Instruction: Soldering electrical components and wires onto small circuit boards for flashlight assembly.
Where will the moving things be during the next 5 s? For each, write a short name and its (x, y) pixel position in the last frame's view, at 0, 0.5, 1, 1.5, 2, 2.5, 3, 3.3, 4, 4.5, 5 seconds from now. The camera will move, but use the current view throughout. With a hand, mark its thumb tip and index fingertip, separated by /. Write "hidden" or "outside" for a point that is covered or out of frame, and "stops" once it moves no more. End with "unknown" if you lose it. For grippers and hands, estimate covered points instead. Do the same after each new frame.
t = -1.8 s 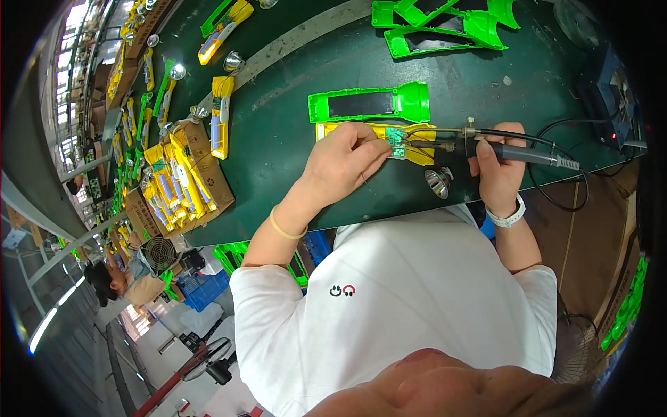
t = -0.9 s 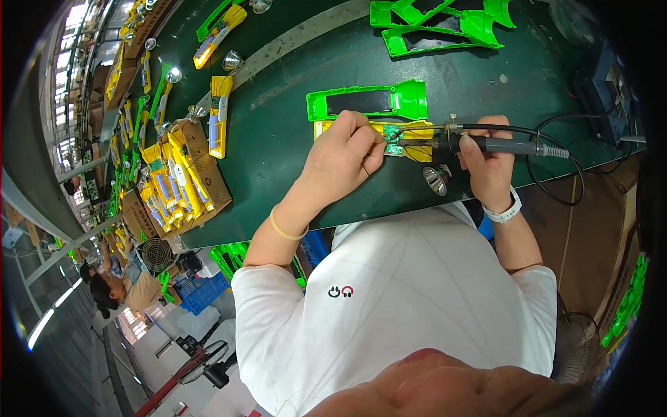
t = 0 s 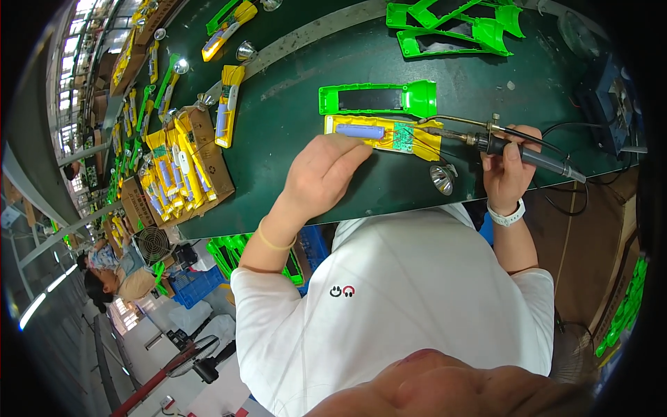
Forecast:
soldering iron: (509, 149) (503, 151) (509, 148) (525, 142) (507, 121) (482, 107) (496, 93) (472, 84) (458, 95) (430, 107) (495, 97)
yellow flashlight body with reflector: (384, 136) (391, 136) (391, 137) (384, 136) (365, 137) (364, 140) (364, 139) (363, 138) (359, 142) stops
green flashlight shell: (377, 99) (377, 99) (377, 99) (377, 99) (381, 104) (381, 108) (380, 109) (379, 109) (369, 107) (360, 111) (376, 109)
left hand: (353, 159)/(364, 149) (378, 154)/(394, 146) (379, 155)/(394, 146) (427, 144)/(432, 124) (390, 114)/(391, 109) (389, 118)/(389, 114) (390, 115)/(388, 112) (390, 115)/(388, 112) (339, 122)/(337, 118) (338, 116)/(343, 110) (342, 113)/(341, 108)
right hand: (512, 145)/(513, 135) (483, 144)/(492, 137) (506, 139)/(509, 132) (537, 138)/(534, 130) (509, 114)/(512, 110) (461, 105)/(471, 99) (485, 92)/(491, 81) (461, 80)/(463, 70) (442, 92)/(453, 83) (409, 110)/(422, 95) (491, 88)/(498, 82)

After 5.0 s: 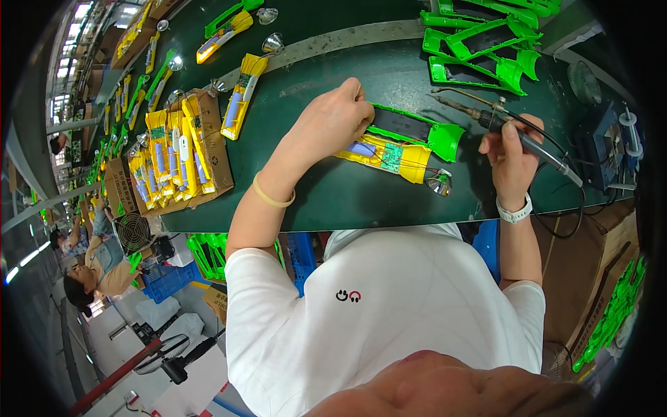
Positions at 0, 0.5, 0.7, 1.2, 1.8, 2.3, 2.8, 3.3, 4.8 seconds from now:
soldering iron: (511, 133) (542, 53) (545, 91) (506, 120) (432, 127) (505, 141) (460, 94) (528, 152) (482, 166)
yellow flashlight body with reflector: (381, 155) (381, 155) (381, 155) (394, 179) (277, 9) (258, 27) stops
green flashlight shell: (406, 127) (416, 134) (418, 130) (408, 164) outside (261, 13) stops
green flashlight shell: hidden (489, 43) (498, 74) (479, 81) (401, 99) (365, 117) (365, 117) (387, 109) (388, 107)
yellow flashlight body with reflector: hidden outside outside outside outside outside (383, 171) (380, 140) (387, 141)
left hand: (363, 124)/(363, 120) (360, 127)/(361, 122) (366, 116)/(367, 103) (362, 178)/(385, 155) (292, 14)/outside outside (359, 170)/(371, 140) (350, 152)/(355, 118) (369, 148)/(367, 134)
right hand: (509, 125)/(514, 120) (542, 51)/(536, 33) (541, 94)/(540, 72) (506, 132)/(502, 100) (417, 132)/(419, 108) (527, 165)/(517, 138) (485, 103)/(471, 85) (546, 165)/(539, 144) (468, 161)/(483, 153)

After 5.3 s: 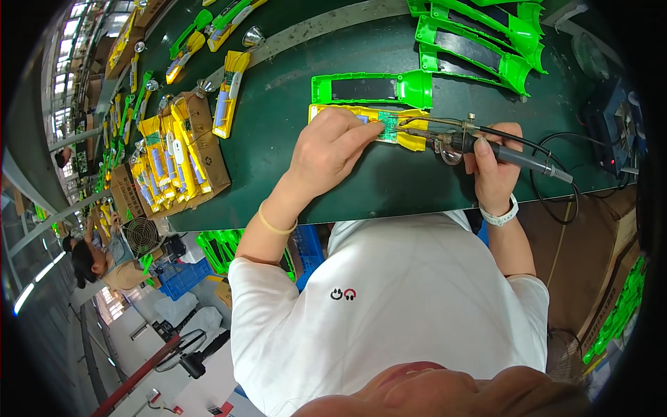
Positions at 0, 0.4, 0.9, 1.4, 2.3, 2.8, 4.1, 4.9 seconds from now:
soldering iron: (490, 149) (482, 152) (503, 146) (536, 135) (486, 108) (493, 101) (485, 98) (493, 107)
green flashlight shell: (372, 89) (372, 89) (372, 89) (372, 89) (376, 93) (376, 94) (396, 109) (400, 110)
yellow flashlight body with reflector: (373, 125) (376, 125) (375, 126) (365, 124) (359, 129) (359, 128) (361, 135) (370, 139)
left hand: (367, 138)/(375, 132) (364, 143)/(379, 135) (364, 144)/(378, 136) (420, 127)/(424, 112) (379, 108)/(384, 104) (380, 104)/(381, 101) (390, 122)/(392, 117) (343, 115)/(341, 103)
right hand: (474, 143)/(489, 135) (466, 146)/(481, 138) (494, 138)/(499, 132) (545, 132)/(540, 126) (466, 105)/(480, 94) (473, 100)/(484, 88) (468, 92)/(476, 78) (478, 98)/(486, 94)

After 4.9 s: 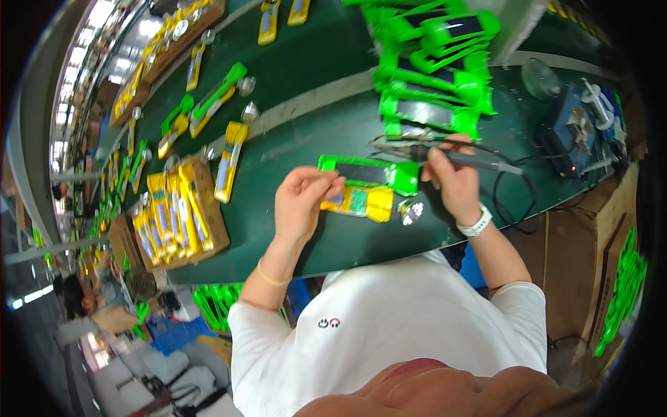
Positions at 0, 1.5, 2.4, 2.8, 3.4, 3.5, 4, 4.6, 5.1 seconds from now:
soldering iron: (446, 156) (506, 153) (441, 6) outside hidden (577, 50) (382, 46) (484, 171) (428, 191)
green flashlight shell: (368, 173) (362, 176) (353, 214) (275, 56) (248, 71) stops
yellow flashlight body with reflector: (351, 200) (351, 200) (347, 219) (276, 71) (240, 91) stops
yellow flashlight body with reflector: (268, 22) (268, 22) (268, 22) (268, 22) (242, 26) (219, 34) (248, 203) (315, 200) (316, 198)
green flashlight shell: hidden hidden hidden outside (524, 68) (499, 73) (319, 146) (322, 170) (324, 170)
green flashlight shell: hidden hidden outside outside (502, 16) (454, 24) (278, 137) stops
left hand: (325, 181)/(323, 171) (327, 174)/(326, 174) (334, 216)/(336, 193) (280, 85)/(262, 67) (256, 40)/(231, 41) (243, 42)/(220, 43) (266, 224)/(245, 194) (309, 215)/(308, 181) (328, 202)/(328, 196)
right hand: (433, 152)/(440, 147) (525, 163)/(515, 137) outside outside unknown

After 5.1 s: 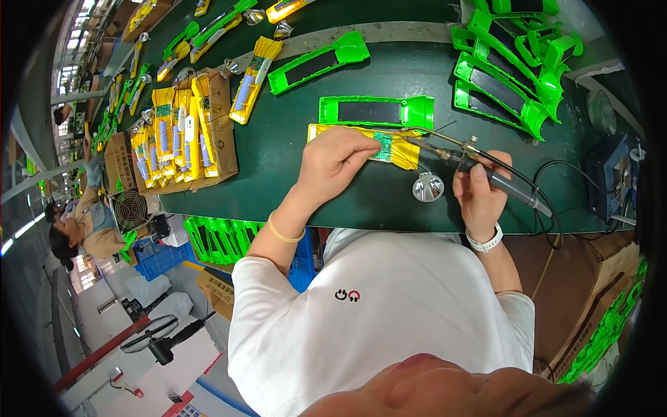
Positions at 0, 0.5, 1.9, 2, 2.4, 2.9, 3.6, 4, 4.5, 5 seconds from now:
soldering iron: (485, 173) (465, 177) (479, 174) (480, 173) (471, 175) (463, 180) (481, 119) (468, 86) (503, 141) (502, 144)
yellow flashlight body with reflector: (370, 144) (365, 145) (363, 146) (363, 146) (365, 146) (364, 146) (361, 147) (358, 144) (353, 149) (354, 149)
green flashlight shell: (376, 112) (376, 112) (376, 112) (376, 112) (376, 112) (376, 112) (376, 113) (379, 109) (390, 128) (394, 129)
left hand: (371, 150)/(373, 143) (357, 156)/(359, 150) (339, 142)/(325, 122) (327, 115)/(318, 92) (354, 158)/(364, 152) (354, 166)/(368, 157) (384, 165)/(385, 138) (390, 135)/(393, 128) (395, 138)/(394, 134) (397, 142)/(396, 141)
right hand: (473, 168)/(481, 159) (446, 172)/(462, 164) (464, 170)/(474, 160) (470, 168)/(478, 159) (457, 172)/(469, 163) (443, 175)/(459, 166) (498, 120)/(468, 94) (477, 83)/(461, 69) (518, 144)/(505, 125) (514, 143)/(499, 127)

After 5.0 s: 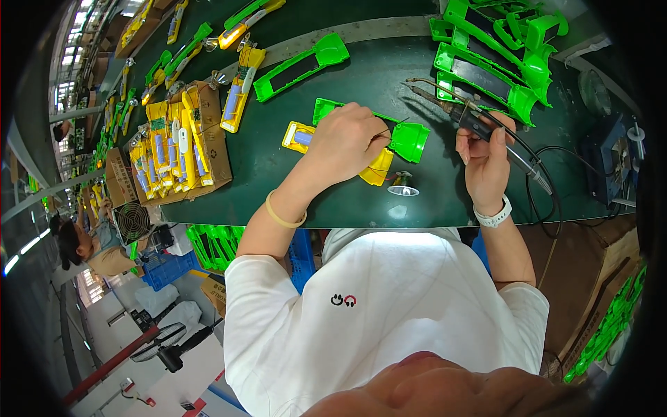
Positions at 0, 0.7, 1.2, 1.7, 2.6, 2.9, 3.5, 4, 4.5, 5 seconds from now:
soldering iron: (488, 132) (491, 140) (471, 149) (463, 144) (452, 105) (482, 129) (488, 143) (434, 141) (431, 136) (481, 151)
yellow flashlight body with reflector: (339, 150) (337, 157) (338, 153) (337, 149) (337, 146) (350, 149) (358, 156) stops
green flashlight shell: (377, 127) (359, 118) (362, 118) (364, 118) (365, 118) (385, 126) (384, 131) (373, 129) (373, 128) (388, 131)
left hand: (381, 140)/(380, 138) (369, 138)/(369, 127) (369, 133)/(370, 126) (372, 129)/(372, 126) (377, 126)/(374, 124) (398, 139)/(395, 136) (338, 133)/(334, 121) (340, 124)/(341, 121) stops
right hand: (500, 130)/(483, 116) (504, 144)/(492, 123) (452, 146)/(468, 135) (444, 144)/(460, 134) (436, 101)/(444, 87) (467, 121)/(471, 109) (469, 140)/(483, 126) (410, 142)/(426, 128) (404, 136)/(420, 124) (474, 144)/(485, 138)

